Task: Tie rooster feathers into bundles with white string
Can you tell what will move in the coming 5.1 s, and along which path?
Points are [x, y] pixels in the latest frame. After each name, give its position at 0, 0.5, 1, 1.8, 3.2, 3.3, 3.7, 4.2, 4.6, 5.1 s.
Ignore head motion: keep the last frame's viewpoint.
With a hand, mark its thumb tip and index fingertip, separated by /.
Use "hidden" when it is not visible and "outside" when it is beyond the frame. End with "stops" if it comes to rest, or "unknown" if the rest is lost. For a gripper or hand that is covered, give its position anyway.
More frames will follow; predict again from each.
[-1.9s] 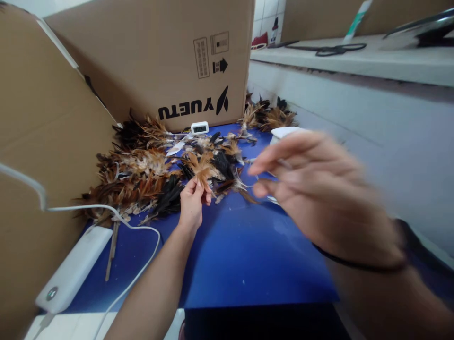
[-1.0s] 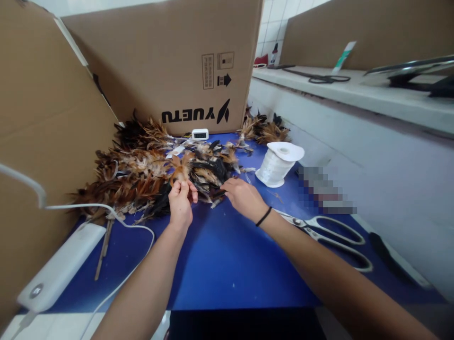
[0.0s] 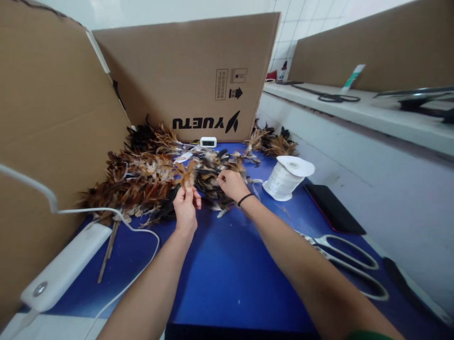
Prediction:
bunch of brown feathers: [188, 178] [193, 178] [214, 184] [217, 187] [220, 188] [220, 189] [223, 195] [203, 183] [191, 182] [193, 181]
left hand: [193, 184]/[195, 191] [198, 186]/[199, 193] [214, 193]/[213, 201] [218, 195]/[218, 205] [218, 196]/[218, 206] [217, 196]/[218, 206] [220, 197]/[220, 205] [207, 189]/[206, 193] [196, 184]/[196, 189] [199, 186]/[200, 191]
right hand: [220, 179]/[219, 182] [225, 176]/[229, 178] [224, 194]/[227, 196] [222, 195]/[228, 198] [221, 196]/[222, 199] [221, 197]/[222, 199] [225, 197]/[227, 204] [242, 186]/[239, 187] [225, 201]/[221, 203] [224, 208]/[221, 211]

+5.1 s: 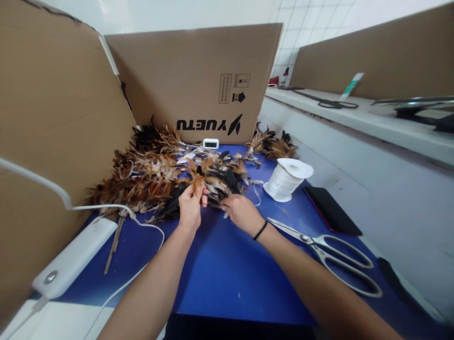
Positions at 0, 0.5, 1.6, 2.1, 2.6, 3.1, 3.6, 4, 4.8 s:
bunch of brown feathers: [197, 179] [201, 181] [183, 177] [183, 176] [186, 176] [187, 178] [190, 177] [193, 179] [215, 181]
black feather: hidden [238, 180] [216, 222] stops
loose black and brown feathers: [218, 181] [218, 181] [218, 181] [212, 180] [217, 177] [228, 169] stops
left hand: [203, 183]/[204, 189] [208, 186]/[207, 193] [192, 178]/[192, 186] [193, 179]/[194, 187] [195, 180]/[196, 188] [196, 181]/[196, 189] [201, 183]/[199, 189] [203, 183]/[201, 189] [218, 191]/[217, 200]
right hand: [225, 206]/[223, 209] [235, 196]/[238, 198] [217, 193]/[214, 194] [220, 186]/[219, 187] [228, 179]/[226, 176] [233, 180]/[230, 175] [246, 205]/[246, 208] [222, 205]/[220, 206] [242, 197]/[239, 191]

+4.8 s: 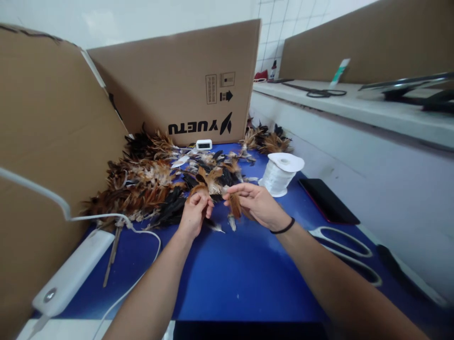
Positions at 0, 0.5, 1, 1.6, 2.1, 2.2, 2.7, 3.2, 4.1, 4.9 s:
bunch of brown feathers: [206, 184] [213, 187] [217, 190] [225, 196] [225, 196] [226, 196] [223, 194] [226, 195] [200, 180] [199, 181]
white-handled scissors: [339, 247] [339, 247] [339, 247] [339, 247] [339, 247] [339, 247] [316, 236] [303, 230] [316, 232] [316, 232]
single brown feather: [234, 204] [243, 188] [242, 200] [239, 207] [236, 211] [236, 211] hidden hidden hidden hidden
loose black and brown feathers: [219, 175] [219, 175] [219, 175] [219, 175] [219, 175] [219, 175] [219, 175] [219, 175] [228, 183] [211, 183]
left hand: [210, 194]/[210, 203] [219, 200]/[217, 207] [223, 204]/[220, 210] [227, 208]/[225, 213] [227, 208]/[225, 216] [227, 209]/[224, 215] [223, 205]/[222, 213] [225, 205]/[223, 210] [204, 192]/[201, 195] [202, 190]/[201, 196]
right hand: [233, 197]/[230, 192] [235, 192]/[234, 191] [234, 194]/[234, 191] [235, 197]/[231, 198] [235, 200]/[230, 202] [234, 200]/[229, 202] [243, 185]/[244, 178] [301, 235]/[294, 226] [238, 200]/[240, 195] [244, 233]/[237, 224]

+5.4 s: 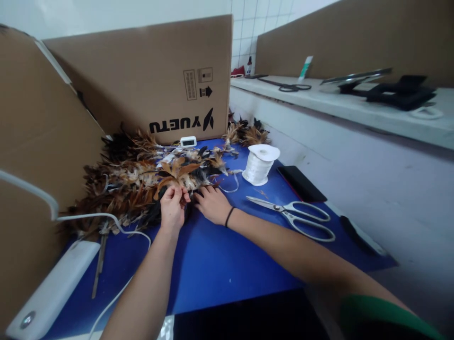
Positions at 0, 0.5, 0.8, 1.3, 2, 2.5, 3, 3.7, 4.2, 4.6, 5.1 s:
bunch of brown feathers: [177, 176] [176, 175] [183, 176] [188, 178] [199, 183] [202, 184] [203, 187] [205, 184] [210, 195] [206, 186] [201, 184]
white string: [233, 181] [233, 181] [220, 182] [206, 193] [207, 194] [206, 195] [201, 195] [199, 195] [199, 191] stops
loose black and brown feathers: [197, 176] [193, 165] [189, 164] stops
left hand: [183, 186]/[182, 192] [181, 185]/[181, 191] [186, 186]/[186, 192] [194, 189]/[192, 194] [201, 192]/[199, 197] [200, 192]/[200, 198] [196, 198]/[201, 207] [196, 192]/[198, 201] [196, 203]/[206, 203] [196, 193]/[199, 199] [193, 192]/[197, 198]
right hand: [195, 205]/[196, 198] [194, 189]/[191, 189] [219, 188]/[220, 187] [211, 194]/[210, 197] [212, 195]/[210, 198] [211, 196]/[209, 197] [210, 193]/[209, 197] [203, 196]/[202, 196] [203, 190]/[204, 192] [202, 190]/[201, 191] [201, 191]/[199, 198]

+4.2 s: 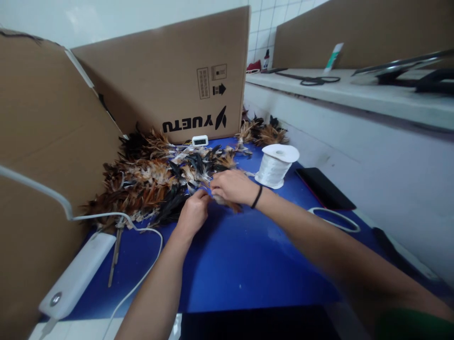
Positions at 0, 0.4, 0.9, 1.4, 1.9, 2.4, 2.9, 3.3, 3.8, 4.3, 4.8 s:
bunch of brown feathers: [221, 195] [218, 186] [212, 183] [218, 183] [219, 179] [213, 182] [212, 183] [212, 184] [215, 188] [222, 197] [226, 199]
white string: [210, 191] [207, 193] [208, 192] [209, 189] [208, 187] [211, 191] [212, 191] [214, 192] [218, 196] [223, 202] [226, 205]
left hand: [206, 203]/[217, 204] [207, 192]/[210, 199] [203, 191]/[207, 197] [208, 192]/[212, 197] [200, 186]/[202, 187] [209, 191]/[208, 193] [209, 191]/[208, 194] [212, 193]/[210, 195] [217, 194]/[215, 197] [226, 201]/[217, 200] [230, 204]/[221, 205]
right hand: [214, 190]/[215, 192] [213, 190]/[212, 190] [212, 191]/[210, 198] [210, 187]/[212, 195] [215, 186]/[217, 191] [211, 191]/[218, 197] [209, 192]/[216, 197] [210, 194]/[218, 197] [218, 199]/[221, 201] [228, 198]/[224, 203] [231, 201]/[228, 204]

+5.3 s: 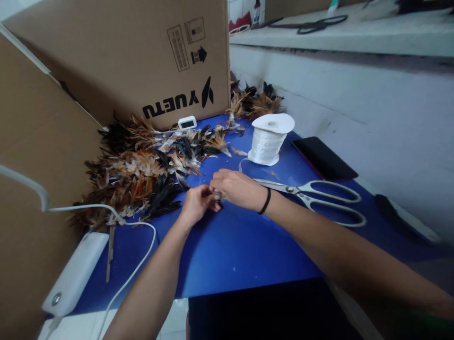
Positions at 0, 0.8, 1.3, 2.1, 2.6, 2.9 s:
white string: [215, 194] [217, 185] [217, 184] [211, 185] stops
left hand: [222, 194]/[217, 196] [221, 192]/[215, 194] [223, 193]/[216, 194] [217, 193]/[210, 195] [215, 193]/[208, 190] [216, 193]/[206, 190]
right hand: [213, 194]/[216, 195] [223, 190]/[217, 193] [220, 193]/[221, 196] stops

